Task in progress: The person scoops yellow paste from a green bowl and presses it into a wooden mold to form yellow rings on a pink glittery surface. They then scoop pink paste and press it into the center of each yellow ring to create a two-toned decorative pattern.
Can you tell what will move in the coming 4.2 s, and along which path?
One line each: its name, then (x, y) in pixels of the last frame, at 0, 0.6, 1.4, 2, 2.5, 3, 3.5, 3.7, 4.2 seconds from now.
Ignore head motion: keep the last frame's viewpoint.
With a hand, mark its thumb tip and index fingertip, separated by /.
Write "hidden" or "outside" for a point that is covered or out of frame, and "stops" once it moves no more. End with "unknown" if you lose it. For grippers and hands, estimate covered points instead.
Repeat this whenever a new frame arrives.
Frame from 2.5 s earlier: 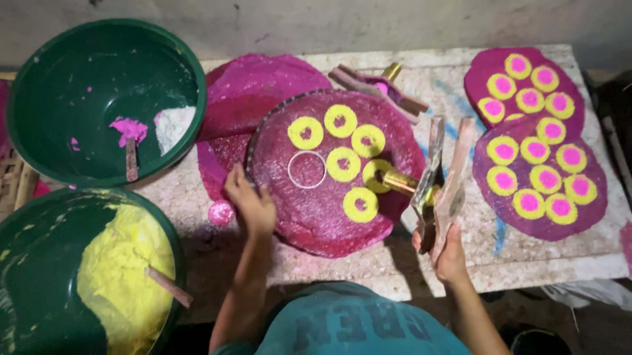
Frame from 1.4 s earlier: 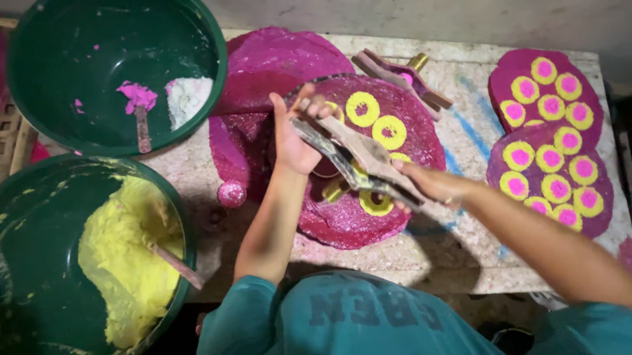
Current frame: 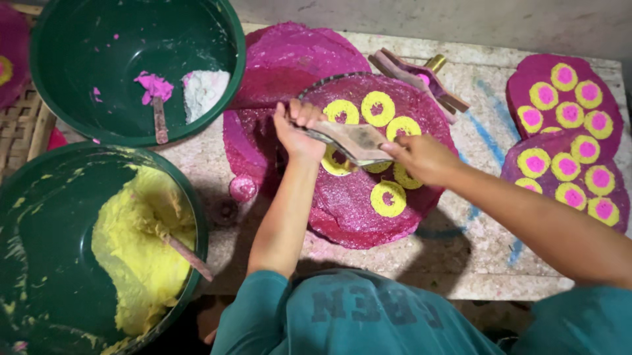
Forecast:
wooden press with brass nozzle for yellow paste: (355, 143) (454, 164) (475, 180) (476, 177) (476, 179) (481, 181) (482, 183) (473, 183) (299, 343)
white plastic ring: (337, 161) (341, 158) (345, 155) (349, 153) (347, 152) (350, 152) (355, 192) (355, 193) (341, 209)
left hand: (274, 99)/(292, 112) (349, 179)/(331, 133) (362, 178)/(362, 156) (363, 181)/(366, 160) (364, 172)/(363, 155) (359, 173)/(339, 129) (362, 216)/(343, 163) (365, 218)/(344, 165) (317, 352)/(341, 299)
right hand: (385, 147)/(397, 157) (480, 204)/(442, 214) (496, 223)/(457, 225) (497, 221)/(457, 225) (498, 222)/(458, 226) (499, 224)/(460, 229) (499, 228)/(459, 228) (487, 230)/(452, 231) outside/(351, 302)

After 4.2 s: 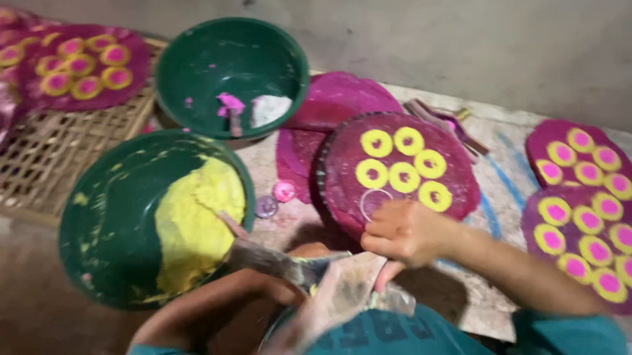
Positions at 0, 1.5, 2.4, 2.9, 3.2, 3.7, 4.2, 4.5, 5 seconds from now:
wooden press with brass nozzle for yellow paste: (326, 281) (98, 232) (113, 204) (112, 196) (145, 202) (41, 223) (316, 208) (375, 227) (414, 179)
wooden spatula with yellow paste: (229, 223) (239, 186) (201, 213) (196, 211) (193, 198) (177, 221) (185, 229) stops
left hand: (338, 300)/(364, 256) (122, 228)/(75, 210) (147, 207)/(111, 192) (141, 207)/(102, 187) (166, 214)/(124, 182) (85, 238)/(83, 229) (307, 237)/(300, 214) (385, 243)/(391, 214) (402, 182)/(410, 144)
right hand: (376, 292)/(374, 245) (263, 179)/(264, 180) (212, 225)/(181, 206) (220, 214)/(207, 205) (198, 206)/(193, 200) (201, 207)/(166, 192) (370, 173)/(353, 112) (417, 246)/(413, 219) (479, 192)/(440, 221)

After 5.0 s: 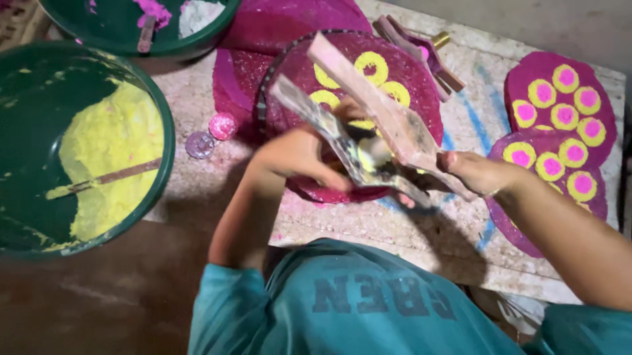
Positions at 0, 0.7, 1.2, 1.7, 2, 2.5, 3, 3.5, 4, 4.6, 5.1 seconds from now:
wooden press with brass nozzle for yellow paste: (375, 138) (319, 120) (316, 109) (334, 118) (405, 87) (500, 129) (520, 149) (504, 142) (485, 147) (406, 115) (295, 84)
white plastic ring: (321, 150) (321, 150) (321, 150) (321, 150) (321, 150) (310, 142) (276, 79) (286, 130) (286, 125) stops
round woven tray with pink glittery sheet: (351, 113) (351, 113) (351, 113) (351, 113) (351, 113) (351, 113) (351, 113) (358, 126) stops
left hand: (357, 145)/(374, 95) (241, 90)/(257, 94) (245, 72)/(262, 81) (269, 86)/(282, 90) (322, 128)/(300, 94) (325, 162)/(285, 119) (283, 93)/(243, 52) (287, 166)/(270, 144) (300, 142)/(266, 94) (304, 111)/(273, 69) (198, 48)/(227, 61)
right hand: (445, 158)/(399, 185) (365, 136)/(369, 169) (359, 132)/(361, 140) (380, 135)/(387, 155) (447, 126)/(424, 138) (491, 171)/(481, 147) (500, 192)/(486, 172) (488, 188)/(478, 162) (476, 190)/(460, 167) (439, 165)/(409, 156) (343, 94)/(358, 132)

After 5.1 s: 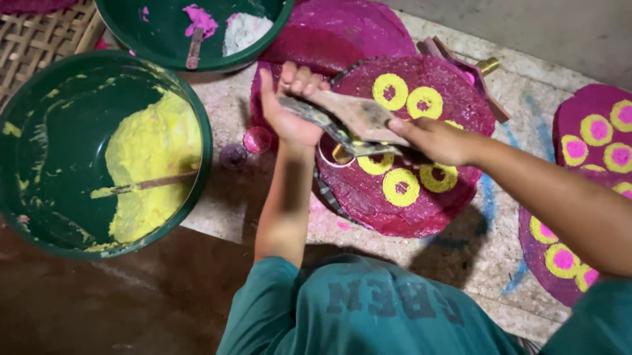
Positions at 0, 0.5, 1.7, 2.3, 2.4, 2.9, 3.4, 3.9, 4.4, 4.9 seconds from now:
wooden press with brass nozzle for yellow paste: (357, 120) (356, 117) (478, 136) (547, 129) (545, 117) (523, 117) stops
white plastic ring: (337, 149) (337, 149) (333, 151) (290, 220) (296, 220) (316, 200) (346, 181) (289, 225) (270, 200) (263, 185)
left hand: (259, 72)/(285, 85) (272, 71)/(292, 86) (338, 173)/(332, 120) (301, 238)/(282, 197) (306, 238)/(288, 199) (330, 232)/(300, 189) (306, 256)/(278, 209) (245, 230)/(238, 216) (267, 205)/(272, 204) (263, 194)/(269, 187)
right hand: (395, 123)/(404, 160) (388, 121)/(392, 128) (505, 179)/(459, 182) (531, 149)/(549, 153) (530, 141)/(552, 145) (498, 132)/(513, 118) (351, 219)/(348, 215) (299, 253)/(290, 244) (325, 167)/(322, 138) (345, 161)/(340, 144)

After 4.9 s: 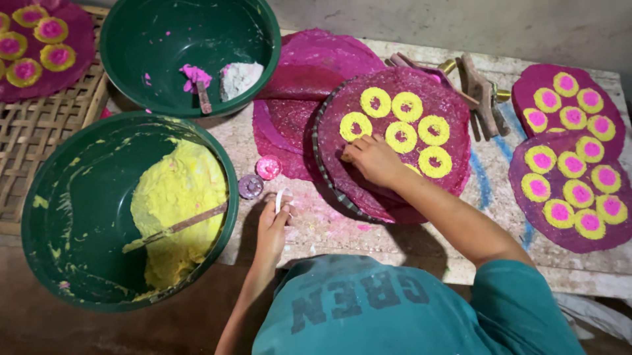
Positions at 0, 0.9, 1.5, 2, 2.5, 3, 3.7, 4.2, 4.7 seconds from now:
wooden press with brass nozzle for pink paste: (434, 79) (434, 79) (434, 79) (434, 79) (433, 87) (484, 95) (395, 135) (383, 126) (356, 114)
white plastic ring: (280, 204) (286, 222) (455, 206) (457, 230) stops
round woven tray with pink glittery sheet: (391, 145) (391, 145) (399, 143) (361, 163) (345, 148) (399, 146) (383, 146) stops
left hand: (287, 208)/(290, 200) (278, 229)/(291, 235) (349, 174)/(352, 171) (304, 206)/(315, 202) (299, 206)/(308, 198) (352, 194)/(340, 181) (328, 87)/(348, 98) (318, 76)/(340, 89) (291, 67)/(310, 79)
right hand: (352, 162)/(345, 148) (286, 221)/(271, 221) (461, 232)/(462, 230) (492, 192)/(502, 174) (442, 111)/(459, 96) (518, 132)/(484, 151) (426, 145)/(433, 175) (411, 136)/(409, 151) (381, 121)/(381, 135)

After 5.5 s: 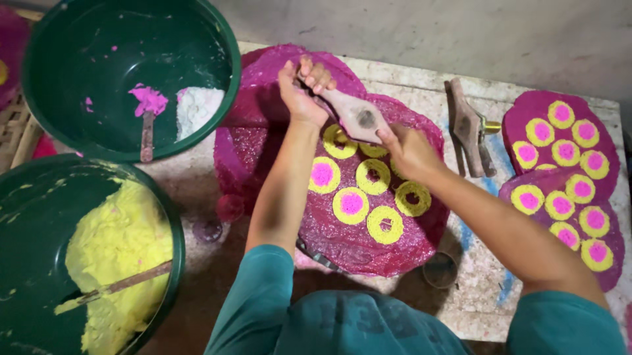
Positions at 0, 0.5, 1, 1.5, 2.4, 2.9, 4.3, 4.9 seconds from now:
wooden press with brass nozzle for pink paste: (355, 116) (357, 124) (399, 140) (407, 142) outside outside (4, 66) outside
wooden spatula with pink paste: (147, 136) (147, 136) (147, 136) (147, 136) (147, 136) (147, 136) (140, 102) (140, 109)
left hand: (288, 60)/(301, 73) (295, 61)/(308, 74) (341, 84)/(350, 98) (346, 92)/(374, 104) outside/(323, 347) outside (37, 76)/(8, 62) (30, 72)/outside
right hand: (379, 128)/(382, 130) (383, 134)/(383, 157) (425, 155)/(425, 168) (432, 158)/(431, 175) outside/(343, 315) outside (170, 110)/(166, 103) (172, 105)/(174, 101)

